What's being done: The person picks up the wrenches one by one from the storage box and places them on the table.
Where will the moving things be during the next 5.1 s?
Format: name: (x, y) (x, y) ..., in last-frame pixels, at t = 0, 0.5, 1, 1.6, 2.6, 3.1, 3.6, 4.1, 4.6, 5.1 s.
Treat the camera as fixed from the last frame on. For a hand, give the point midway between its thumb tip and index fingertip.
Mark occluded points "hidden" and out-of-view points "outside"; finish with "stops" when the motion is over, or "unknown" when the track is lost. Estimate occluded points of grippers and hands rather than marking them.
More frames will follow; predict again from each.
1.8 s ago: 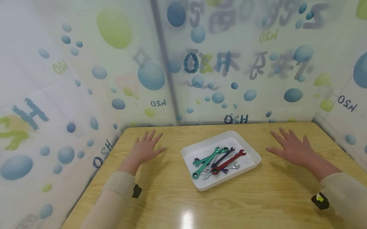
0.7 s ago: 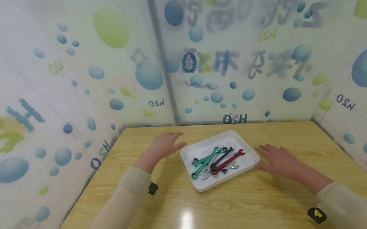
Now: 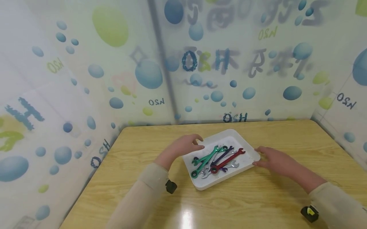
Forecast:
green ratchet wrench: (206, 161) (206, 161) (206, 161) (206, 161) (204, 158) (201, 152) (200, 146) (190, 138) (177, 137) (176, 140)
left hand: (200, 145) (206, 154) (206, 158) (207, 158) (204, 157) (201, 151) (199, 145) (189, 136) (176, 135) (174, 138)

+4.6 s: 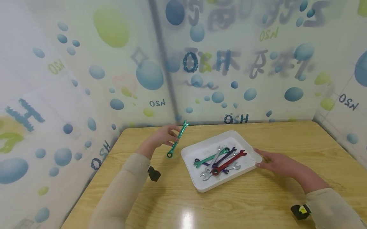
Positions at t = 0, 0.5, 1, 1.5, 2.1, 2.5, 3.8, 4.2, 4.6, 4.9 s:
green ratchet wrench: (178, 139) (177, 142) (175, 144) stops
left hand: (177, 136) (175, 140) (173, 143) (172, 144) (173, 145) (174, 141) (205, 142) (214, 142) (219, 144) (220, 148)

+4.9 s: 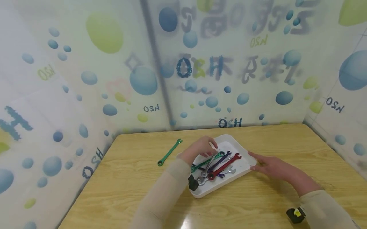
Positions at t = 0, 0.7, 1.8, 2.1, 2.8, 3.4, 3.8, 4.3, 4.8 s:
small silver wrench: (210, 163) (209, 163) (207, 157) (207, 154) (198, 152) (180, 149) (171, 149) (163, 148) (163, 148)
left hand: (215, 151) (212, 157) (210, 152) (210, 148) (200, 144) (182, 141) (172, 140) (164, 141) (164, 142)

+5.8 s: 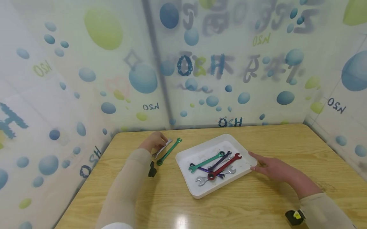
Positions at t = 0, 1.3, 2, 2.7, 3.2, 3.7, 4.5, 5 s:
left hand: (163, 144) (173, 135) (196, 135) (213, 142) (215, 152) (212, 158) (210, 160) (210, 161)

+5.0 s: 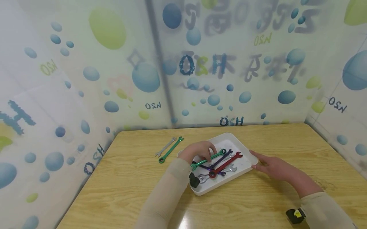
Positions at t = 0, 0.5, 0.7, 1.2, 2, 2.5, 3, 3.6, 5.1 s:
green ratchet wrench: (209, 158) (209, 157) (210, 154) (206, 147) (182, 136) (168, 137) (160, 141) (160, 144) (159, 145)
left hand: (211, 159) (211, 156) (213, 152) (208, 144) (183, 132) (168, 133) (160, 137) (158, 141) (166, 139)

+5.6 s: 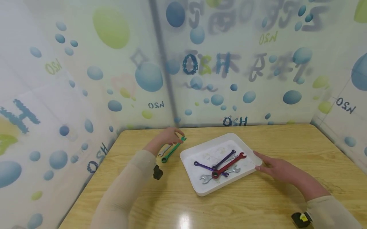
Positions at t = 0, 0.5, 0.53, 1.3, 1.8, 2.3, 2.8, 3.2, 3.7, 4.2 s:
left hand: (181, 139) (196, 139) (197, 140) (221, 145) (225, 151) (225, 156) (224, 158) stops

